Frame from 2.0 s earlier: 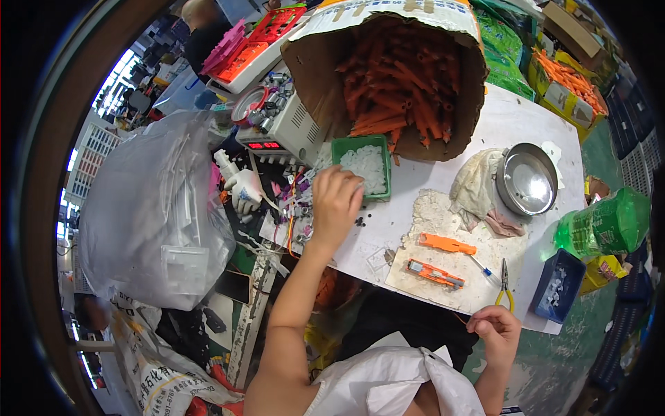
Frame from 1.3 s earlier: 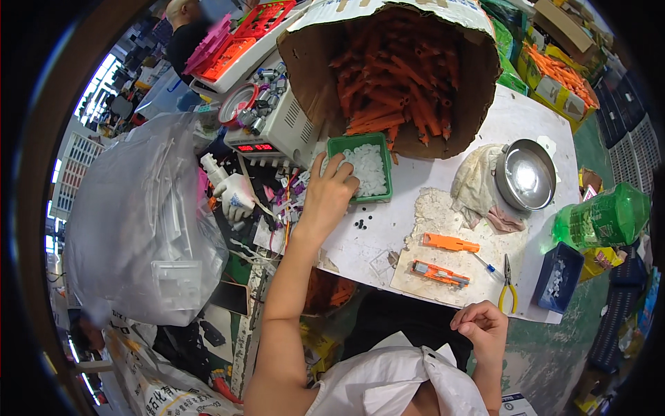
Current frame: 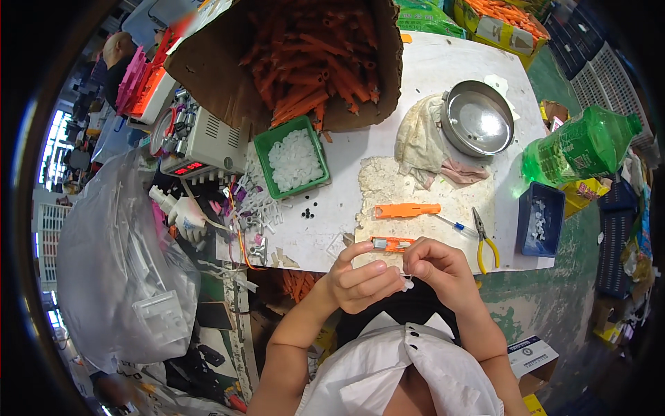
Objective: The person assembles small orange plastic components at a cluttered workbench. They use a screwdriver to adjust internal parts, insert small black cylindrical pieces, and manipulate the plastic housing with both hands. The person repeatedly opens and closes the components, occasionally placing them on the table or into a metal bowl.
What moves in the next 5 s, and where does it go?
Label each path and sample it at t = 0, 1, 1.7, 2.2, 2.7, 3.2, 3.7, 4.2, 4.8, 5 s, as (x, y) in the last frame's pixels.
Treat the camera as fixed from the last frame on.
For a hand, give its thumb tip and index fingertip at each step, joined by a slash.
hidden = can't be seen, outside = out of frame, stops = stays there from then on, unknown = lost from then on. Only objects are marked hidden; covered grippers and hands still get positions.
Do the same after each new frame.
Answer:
small gray motor: (380, 243) (380, 243) (381, 244) (383, 245) (383, 245) (384, 246) (384, 245) (383, 243) (377, 245) (382, 260)
left hand: (398, 283)/(403, 283) (401, 271)/(398, 265) (379, 252)/(374, 235) (381, 252)/(378, 238) (382, 254)/(379, 238) (382, 253)/(381, 238) (382, 254)/(380, 238) (382, 249)/(379, 237) (380, 252)/(374, 238) (378, 264)/(376, 250)
right hand: (411, 267)/(409, 268) (408, 275)/(416, 267) (418, 249)/(423, 244) (398, 246)/(401, 239) (399, 245)/(399, 238) (398, 246)/(399, 237) (398, 248)/(399, 239) (398, 249)/(397, 236) (395, 254)/(395, 235) (391, 268)/(396, 250)

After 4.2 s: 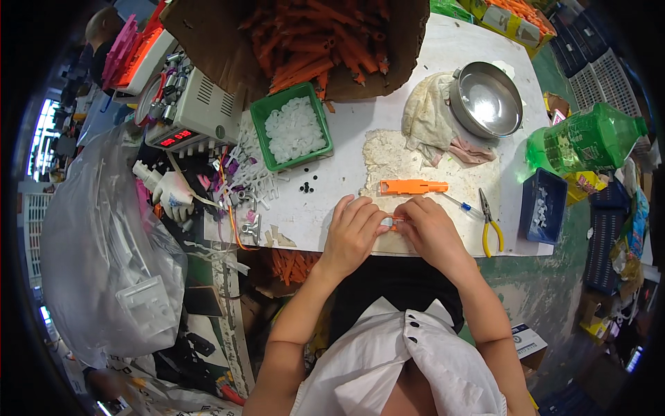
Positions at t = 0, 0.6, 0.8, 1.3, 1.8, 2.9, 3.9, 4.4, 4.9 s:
orange housing cover half: (414, 187) (414, 187) (414, 187) (414, 187) (414, 187) (414, 187) (414, 187) (410, 187) (416, 213)
orange housing half with internal parts: (396, 224) (396, 224) (395, 223) (411, 223) (411, 223) (413, 223) (413, 224) (409, 224) (404, 225)
small gray motor: (387, 222) (383, 224) (390, 239) (402, 257) (404, 264) (383, 226) stops
left hand: (384, 228)/(382, 215) (384, 231)/(378, 216) (385, 244)/(381, 228) (389, 259)/(403, 245) (389, 261)/(406, 252) (378, 235)/(378, 218) (381, 231)/(383, 216) (376, 229)/(376, 217) (372, 228)/(369, 209)
right hand: (401, 229)/(401, 215) (398, 234)/(399, 213) (398, 248)/(405, 228) (406, 268)/(413, 257) (408, 275)/(415, 264) (424, 246)/(433, 237) (424, 247)/(430, 238) (424, 201)/(425, 181) (423, 227)/(425, 204)

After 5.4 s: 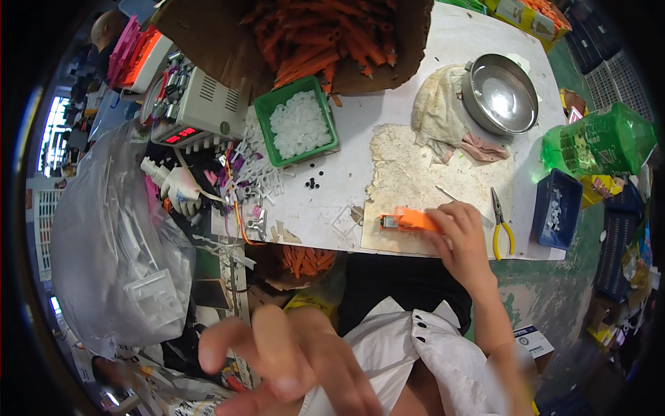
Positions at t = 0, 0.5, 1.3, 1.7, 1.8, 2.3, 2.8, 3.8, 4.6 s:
orange housing cover half: (421, 220) (430, 184) (430, 180) (430, 180) (427, 180) (422, 181) (409, 225) (413, 222) (415, 226)
left hand: (220, 406)/(193, 341) outside/(242, 383) (231, 355)/(235, 248) (235, 357)/(258, 255) (238, 367)/(260, 262) (237, 410)/(231, 354) outside/(258, 410) (341, 368)/(342, 289) (391, 235)/(399, 214)
right hand: (432, 235)/(435, 213) (439, 199)/(441, 178) (447, 217)/(451, 204) (446, 207)/(449, 193) (442, 201)/(444, 185) (429, 198)/(431, 174) (417, 239)/(415, 218) (426, 235)/(427, 209) (463, 239)/(463, 239)

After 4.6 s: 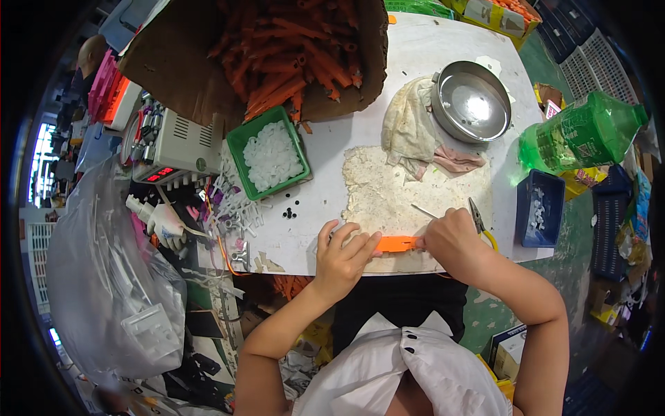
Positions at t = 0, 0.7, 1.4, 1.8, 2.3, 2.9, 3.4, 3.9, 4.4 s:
orange housing cover half: (396, 243) (384, 233) (392, 230) (397, 228) (394, 230) (397, 228) (392, 229) (401, 243) (410, 286)
orange housing half with internal parts: (396, 249) (384, 240) (392, 237) (397, 235) (394, 237) (398, 235) (393, 237) (402, 251) (412, 293)
left hand: (373, 254)/(379, 234) (376, 242)/(378, 227) (377, 244)/(374, 238) (378, 237)/(377, 223) (375, 242)/(374, 228) (376, 242)/(356, 220) (374, 237)/(366, 223) (376, 252)/(383, 239) (395, 289)/(392, 281)
right hand: (446, 251)/(446, 251) (397, 245)/(399, 220) (385, 241)/(383, 218) (403, 235)/(417, 216) (411, 240)/(422, 218) (416, 242)/(430, 220) (413, 241)/(420, 225) (420, 260)/(430, 248) (435, 300)/(424, 284)

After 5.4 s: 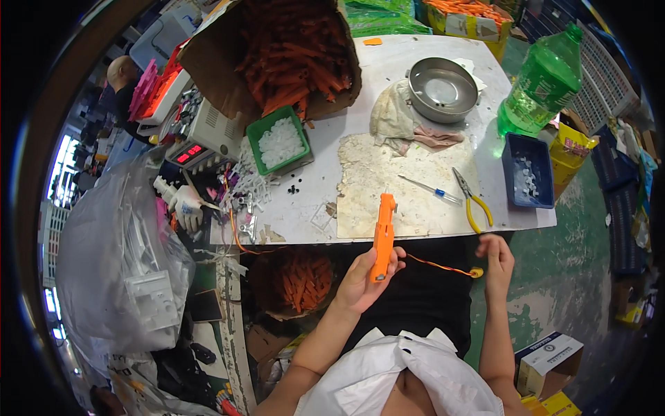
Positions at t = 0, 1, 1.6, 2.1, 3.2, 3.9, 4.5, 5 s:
orange housing cover half: (384, 237) (392, 239) (387, 235) (386, 231) (457, 134) (456, 129) (457, 131) (460, 118)
orange housing half with internal parts: (386, 239) (394, 240) (388, 237) (386, 233) (457, 136) (456, 132) (457, 133) (460, 121)
yellow power connector with orange wire: (476, 272) (493, 257) (416, 270) hidden hidden hidden hidden hidden
left hand: (369, 251)/(395, 258) (393, 259)/(410, 250) (401, 251)/(398, 228) (401, 246)/(397, 228) (392, 213)/(393, 205) (395, 211)/(396, 205) (394, 212)/(396, 205) (396, 208)/(397, 197)
right hand: (492, 239)/(480, 241) (493, 254)/(504, 243) (389, 277)/(411, 256) (395, 264)/(413, 259) (455, 157)/(467, 166) (455, 153)/(467, 162) (456, 156)/(466, 164) (461, 146)/(468, 153)

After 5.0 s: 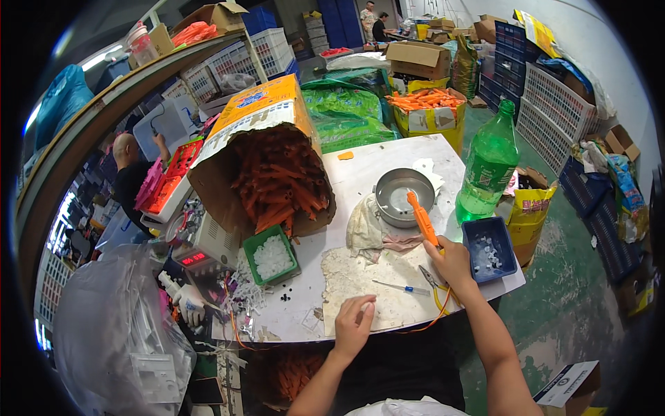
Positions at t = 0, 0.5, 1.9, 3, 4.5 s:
orange housing cover half: (423, 219) (422, 234) (419, 235) (374, 308) (386, 330)
orange housing half with internal parts: (423, 222) (422, 236) (419, 236) (375, 309) (388, 331)
yellow power connector with orange wire: hidden hidden hidden (456, 358) (445, 336)
small screwdriver with clear and blue handle: (404, 288) (404, 288) (404, 288) (404, 288) (418, 313)
left hand: (373, 307)/(373, 298) (376, 183)/(370, 183) (378, 196)/(369, 182) (371, 312)/(377, 295) (389, 339)/(394, 323)
right hand: (425, 244)/(433, 247) (424, 257)/(435, 263) (421, 257)/(434, 265) (457, 339)/(450, 338) (431, 314)/(425, 324)

